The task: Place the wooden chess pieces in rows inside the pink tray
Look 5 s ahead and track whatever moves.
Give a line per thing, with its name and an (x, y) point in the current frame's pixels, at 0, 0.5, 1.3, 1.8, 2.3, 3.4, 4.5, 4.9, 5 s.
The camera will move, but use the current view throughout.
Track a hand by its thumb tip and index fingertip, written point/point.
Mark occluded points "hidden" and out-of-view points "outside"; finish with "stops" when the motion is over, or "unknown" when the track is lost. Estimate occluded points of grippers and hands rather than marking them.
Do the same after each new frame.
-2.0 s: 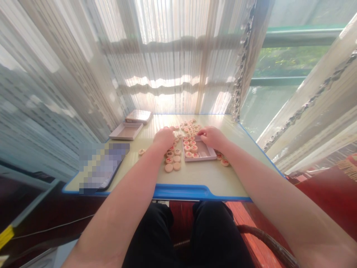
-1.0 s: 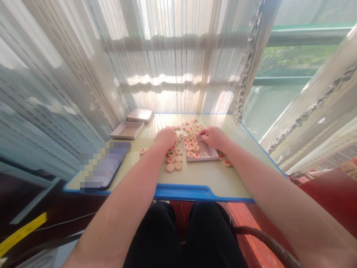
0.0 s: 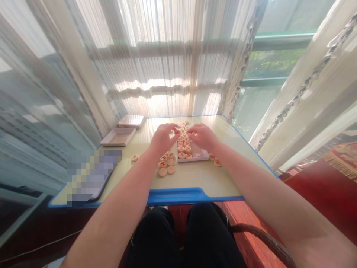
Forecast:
round wooden chess piece: (180, 132) (183, 132) (185, 132) (184, 132) (183, 133) (185, 138) (184, 135) stops
left hand: (177, 135)/(179, 129) (183, 137)/(182, 129) (186, 133)/(185, 137) (186, 136)/(182, 134) (185, 137)/(182, 134) (185, 142)/(185, 139) (185, 138)/(182, 136) stops
right hand: (190, 134)/(187, 135) (189, 136)/(184, 134) (187, 134)/(185, 132) (188, 136)/(183, 132) (185, 136)/(183, 133) (188, 142)/(187, 140) (186, 137)/(183, 134) stops

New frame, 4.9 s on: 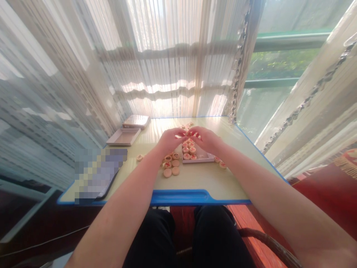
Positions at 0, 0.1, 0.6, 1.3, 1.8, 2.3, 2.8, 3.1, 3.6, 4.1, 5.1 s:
round wooden chess piece: (187, 134) (188, 134) (193, 141) (194, 154) stops
left hand: (190, 138)/(188, 134) (190, 137)/(188, 134) (191, 139)/(187, 137) (186, 136)/(184, 140) (186, 139)/(184, 142) (184, 138)/(182, 142) (185, 138)/(182, 144) (185, 138)/(180, 145) (173, 128)/(165, 132) (175, 137)/(172, 144) (172, 135)/(165, 138)
right hand: (191, 137)/(188, 134) (191, 137)/(188, 134) (195, 143)/(194, 142) (198, 158)/(195, 154) (196, 161)/(195, 156) (198, 158)/(195, 154) (199, 155)/(202, 154) (201, 154)/(202, 154) (191, 152)/(189, 150) (190, 155)/(185, 158) (200, 134)/(198, 137)

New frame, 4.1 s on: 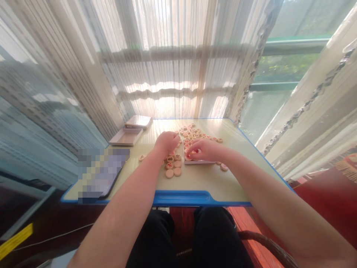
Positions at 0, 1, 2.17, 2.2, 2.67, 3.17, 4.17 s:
left hand: (177, 138)/(174, 145) (173, 136)/(167, 139) (176, 136)/(177, 142) (176, 136)/(177, 142) (177, 135)/(177, 142) (178, 136)/(177, 143) (181, 138)/(177, 136)
right hand: (192, 156)/(187, 158) (202, 136)/(200, 138) (208, 135)/(207, 136) stops

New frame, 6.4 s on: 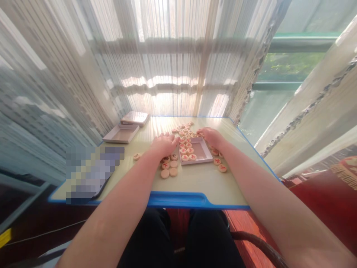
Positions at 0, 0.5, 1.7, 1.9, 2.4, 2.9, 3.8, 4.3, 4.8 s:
left hand: (179, 139)/(175, 141) (180, 137)/(179, 138) (181, 139)/(180, 140) (180, 138)/(179, 142) (181, 136)/(178, 143) (181, 135)/(179, 142) (180, 133)/(178, 141) (179, 132)/(177, 141) (177, 131)/(176, 141)
right hand: (203, 135)/(197, 134) (201, 134)/(195, 131) (204, 136)/(201, 136) (205, 135)/(201, 135) (213, 137)/(203, 138) (208, 138)/(198, 133) (206, 136)/(204, 137) stops

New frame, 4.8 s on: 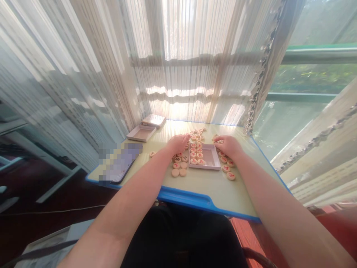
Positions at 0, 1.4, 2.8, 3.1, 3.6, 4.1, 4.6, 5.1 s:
round wooden chess piece: (216, 143) (211, 145) (212, 152) (211, 150) stops
left hand: (189, 135)/(187, 144) (200, 135)/(187, 143) (194, 137)/(184, 145) (194, 137)/(183, 146) stops
right hand: (215, 144)/(213, 142) (211, 149)/(208, 145) (212, 154)/(209, 158) (216, 151)/(210, 152) (208, 149)/(209, 150) (211, 150)/(208, 149) (210, 149)/(209, 149) (233, 140)/(231, 138)

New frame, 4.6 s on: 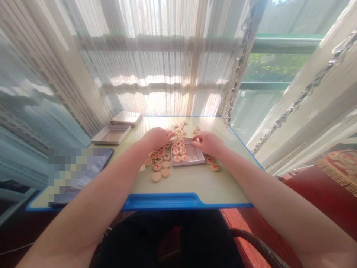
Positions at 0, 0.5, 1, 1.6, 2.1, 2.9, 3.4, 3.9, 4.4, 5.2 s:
left hand: (175, 134)/(165, 143) (175, 135)/(165, 143) (163, 136)/(171, 134) (162, 139)/(176, 134) (159, 141)/(176, 136) (170, 135)/(172, 135) (170, 136)/(172, 135) (170, 137)/(175, 136) (170, 135)/(169, 136) (166, 134)/(162, 136)
right hand: (193, 142)/(193, 142) (214, 130)/(212, 129) (209, 132)/(208, 132) stops

